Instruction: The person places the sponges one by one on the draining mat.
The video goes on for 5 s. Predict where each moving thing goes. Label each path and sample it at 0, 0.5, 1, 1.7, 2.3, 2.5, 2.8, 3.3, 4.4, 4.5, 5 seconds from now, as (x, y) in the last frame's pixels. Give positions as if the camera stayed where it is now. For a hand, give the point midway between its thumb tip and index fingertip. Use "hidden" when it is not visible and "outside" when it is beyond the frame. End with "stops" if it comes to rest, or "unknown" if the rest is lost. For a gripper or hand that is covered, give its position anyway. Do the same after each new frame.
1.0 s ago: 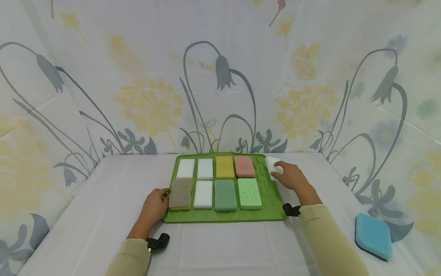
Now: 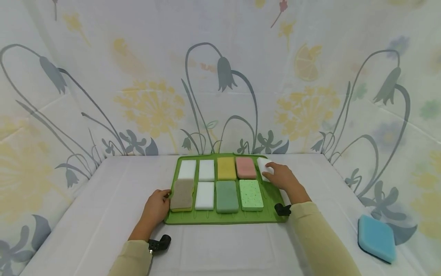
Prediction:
right hand: (266, 168) (263, 168) (262, 169) (263, 168) (271, 168) (274, 170) (279, 173) (290, 180) (325, 200) (329, 202) (344, 211)

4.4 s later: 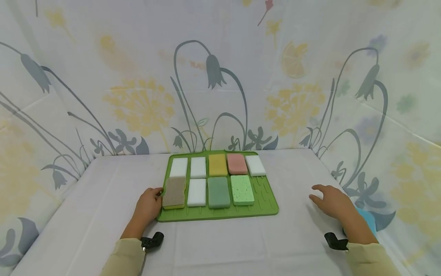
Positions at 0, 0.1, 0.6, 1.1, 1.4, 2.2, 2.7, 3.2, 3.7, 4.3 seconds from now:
blue sponge: (360, 225) (360, 225) (360, 225) (360, 225) (359, 225) (356, 222) (344, 216) (330, 208) (313, 201) (295, 195)
right hand: (312, 192) (316, 194) (330, 202) (336, 211) (340, 215) (341, 213) (332, 207) (318, 202) (303, 198) (287, 194)

